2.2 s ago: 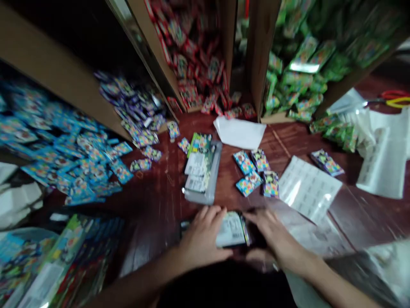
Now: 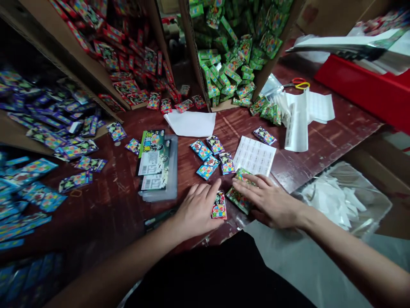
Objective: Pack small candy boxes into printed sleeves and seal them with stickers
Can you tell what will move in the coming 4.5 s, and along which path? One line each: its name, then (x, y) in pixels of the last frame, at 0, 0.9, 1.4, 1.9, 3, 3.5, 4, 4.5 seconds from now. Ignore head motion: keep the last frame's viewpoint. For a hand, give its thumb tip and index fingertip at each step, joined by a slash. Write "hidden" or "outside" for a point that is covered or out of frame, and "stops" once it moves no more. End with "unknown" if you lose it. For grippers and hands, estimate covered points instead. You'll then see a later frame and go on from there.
printed green sleeve with white label: (172, 221) (181, 222) (183, 224) (181, 226) (178, 203) (172, 191) (178, 219) (184, 215)
red candy box: (219, 205) (216, 212) (208, 214) hidden hidden hidden hidden hidden
green candy box: (238, 199) (226, 218) (219, 211) (203, 219) (204, 185) (185, 164) hidden hidden
green candy box: (247, 178) (242, 184) stops
left hand: (224, 221)/(221, 183) (186, 237)/(186, 205) (192, 242)/(190, 206) (187, 246)/(180, 208) (188, 209)/(179, 184) (189, 193)/(165, 172) (174, 200)/(173, 186) (177, 187)/(180, 179)
right hand: (254, 211)/(234, 189) (222, 228)/(215, 203) (226, 234)/(214, 199) (203, 227)/(196, 197) (201, 175)/(195, 175) (190, 176)/(190, 156) (193, 189)/(193, 176) (206, 187)/(200, 180)

